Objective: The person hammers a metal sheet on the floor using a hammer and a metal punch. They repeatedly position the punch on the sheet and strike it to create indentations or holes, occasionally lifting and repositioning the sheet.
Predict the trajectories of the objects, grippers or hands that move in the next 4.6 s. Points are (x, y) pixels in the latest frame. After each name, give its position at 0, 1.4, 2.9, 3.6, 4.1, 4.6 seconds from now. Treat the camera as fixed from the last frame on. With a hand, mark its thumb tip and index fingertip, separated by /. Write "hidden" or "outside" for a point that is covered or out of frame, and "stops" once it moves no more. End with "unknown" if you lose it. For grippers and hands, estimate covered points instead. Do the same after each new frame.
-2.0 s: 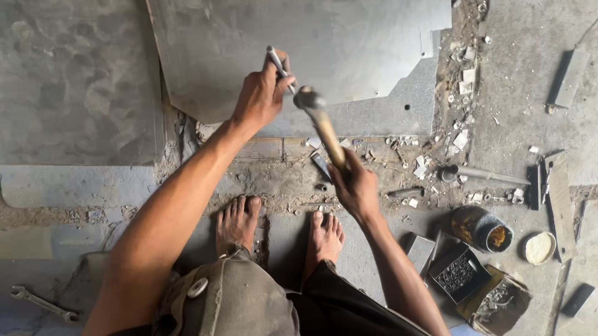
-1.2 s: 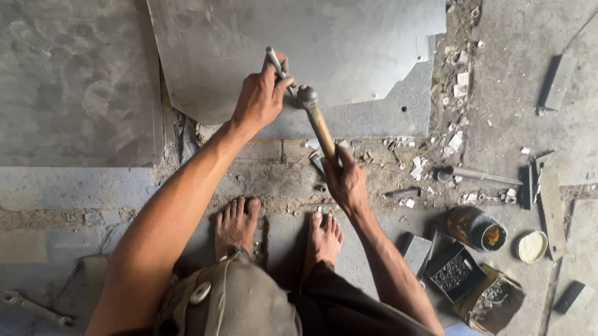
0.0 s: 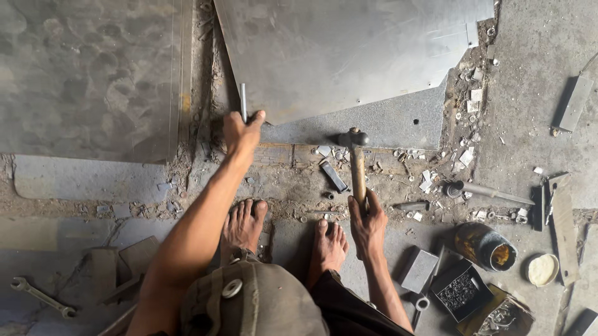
ball-peen hammer with wooden handle: (358, 168) (357, 169) (390, 192) stops
long metal punch: (244, 105) (249, 102) (213, 191) (152, 219) (256, 99) (328, 9)
large metal sheet with notched corners: (346, 51) (351, 39) (321, 35) (245, 20) outside outside
left hand: (261, 112)/(255, 121) (267, 111)/(260, 122) (231, 200)/(224, 219) (190, 221)/(190, 228) (254, 103)/(246, 95) (327, 13)/(320, 10)
right hand: (352, 197)/(360, 193) (351, 198)/(360, 191) (404, 169)/(393, 164) (349, 167)/(350, 169) (356, 153)/(347, 159) (385, 113)/(379, 107)

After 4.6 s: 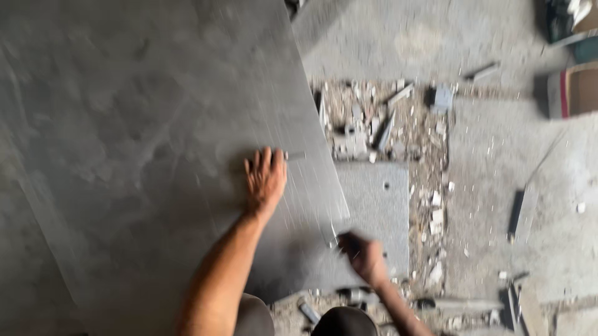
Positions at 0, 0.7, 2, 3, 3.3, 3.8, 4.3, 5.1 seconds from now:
long metal punch: (285, 156) (265, 182) (265, 192) (18, 310) (73, 310) (105, 304) (159, 308) (134, 242)
large metal sheet with notched corners: (178, 149) (161, 135) (161, 135) (192, 183) (218, 186) (214, 167) (301, 177) (275, 170)
left hand: (284, 160)/(278, 157) (285, 179)/(281, 180) (287, 187)/(280, 184) (58, 308)/(51, 303) (102, 314)/(101, 317) (125, 312)/(125, 320) (168, 305)/(164, 314) (160, 250)/(159, 251)
right hand: (345, 244)/(339, 237) outside outside/(372, 325) (312, 290)/(306, 295) (348, 299)/(341, 304) (343, 275)/(338, 272) (372, 321)/(384, 318) (373, 301)/(371, 289)

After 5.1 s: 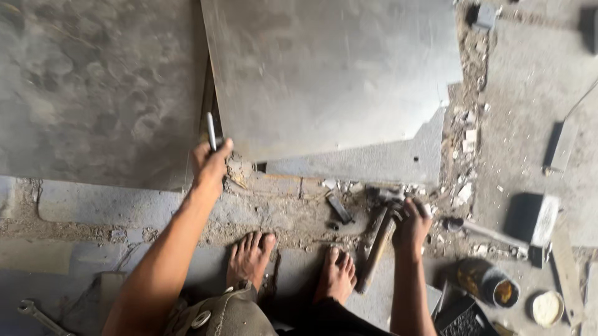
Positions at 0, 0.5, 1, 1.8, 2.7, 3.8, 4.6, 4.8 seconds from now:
ball-peen hammer with wooden handle: (381, 235) (381, 235) (380, 237) (385, 234) (382, 184) (321, 173) (341, 195) (373, 233)
long metal punch: (211, 134) (229, 129) (273, 137) (272, 139) (322, 148) (269, 129) (247, 127) (249, 147)
large metal sheet with notched corners: (332, 75) (339, 93) (354, 92) (352, 99) (355, 99) (355, 99) (352, 92) (344, 93)
left hand: (231, 143)/(228, 147) (246, 134)/(241, 138) (282, 145)/(281, 147) (275, 135)/(255, 122) (322, 147)/(320, 150) (276, 132)/(272, 125) (264, 138)/(258, 128) (263, 153)/(258, 157)
right hand: (408, 201)/(406, 195) (385, 233)/(383, 228) (376, 246)/(375, 241) (376, 256)/(375, 238) (382, 232)/(394, 205) (330, 209)/(339, 186) (341, 224)/(351, 209) (365, 260)/(366, 250)

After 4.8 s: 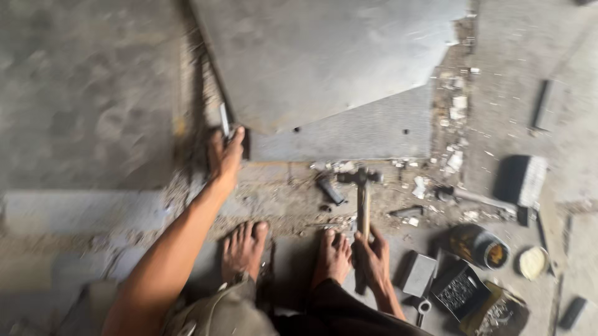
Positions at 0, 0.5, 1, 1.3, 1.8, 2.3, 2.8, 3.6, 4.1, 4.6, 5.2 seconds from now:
ball-peen hammer with wooden handle: (363, 210) (382, 255) (403, 257) (403, 257) (403, 257) (403, 257) (389, 252) (373, 190) (355, 166) (350, 172) (374, 180)
long metal punch: (225, 123) (195, 160) (164, 233) (210, 234) outside (251, 171) (202, 195) (298, 135) (297, 138) (296, 130) (294, 133)
large metal sheet with notched corners: (327, 56) (288, 68) (255, 72) (258, 73) (178, 35) (205, 74) (210, 98) (212, 112) (218, 116) stops
left hand: (241, 130)/(236, 134) (215, 169)/(211, 179) (183, 228)/(181, 242) (221, 217)/(221, 224) outside (235, 172)/(267, 138) (210, 191)/(239, 168) (313, 159)/(316, 117) (314, 163)/(315, 119) (300, 144)/(316, 106) (312, 158)/(313, 114)
right hand: (356, 234)/(356, 223) (369, 267)/(371, 267) (398, 146)/(407, 134) (388, 132)/(386, 140) (320, 191)/(322, 183) (373, 239)/(384, 228) (370, 263)/(375, 246) (359, 211)/(374, 186) (349, 189)/(358, 163) (345, 202)/(355, 176) (362, 200)/(377, 177)

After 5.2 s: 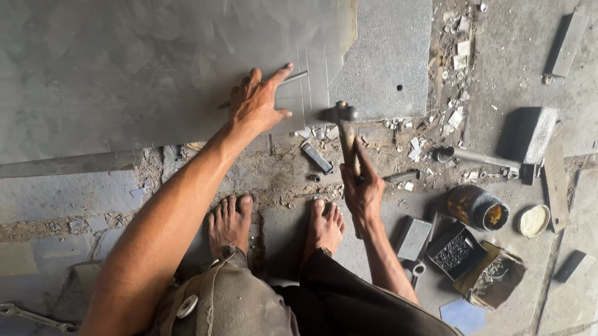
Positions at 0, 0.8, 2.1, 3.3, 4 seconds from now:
ball-peen hammer with wooden handle: (349, 145) (361, 93) (409, 119) (403, 131) (401, 121)
long metal punch: (264, 90) (261, 90) (269, 102) (271, 147) (271, 147)
short thin metal punch: (311, 196) hidden hidden (327, 174) (278, 71)
left hand: (288, 118)/(286, 64) (290, 119)/(287, 63) (284, 127)/(281, 87) (319, 174)/(325, 174) (278, 61)/(278, 56)
right hand: (343, 164)/(360, 138) (356, 119)/(369, 90) (394, 142)/(398, 137) (337, 180)/(339, 169) (396, 142)/(410, 136)

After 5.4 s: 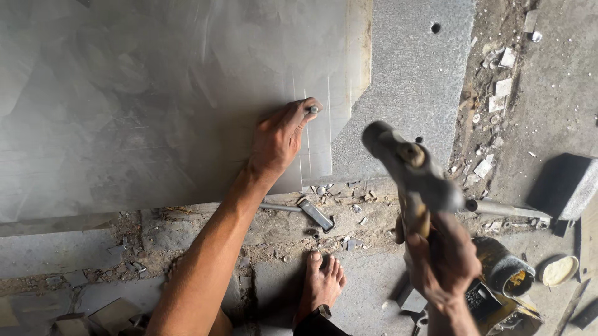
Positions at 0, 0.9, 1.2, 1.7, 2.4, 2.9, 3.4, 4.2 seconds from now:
ball-peen hammer with wooden handle: (416, 201) (404, 201) (403, 203) (397, 205) (392, 214) (397, 214) stops
large metal sheet with notched corners: (170, 103) (170, 103) (170, 103) (170, 103) (170, 103) (156, 98) (154, 94) (159, 98)
short thin metal punch: (312, 110) (296, 132) (298, 135) (301, 134) (298, 172) (291, 240) stops
left hand: (312, 113)/(312, 103) (294, 134)/(301, 130) (299, 140)/(302, 135) (303, 136)/(306, 132) (313, 170)/(313, 168) (281, 173)/(297, 159) (284, 174)/(287, 154) (297, 154)/(302, 147)
right hand: (414, 231)/(433, 204) (391, 218)/(416, 196) (391, 216)/(417, 194) (389, 226)/(412, 199) (387, 232)/(402, 200) (334, 179)/(336, 164) (320, 156)/(316, 145) (326, 157)/(321, 145)

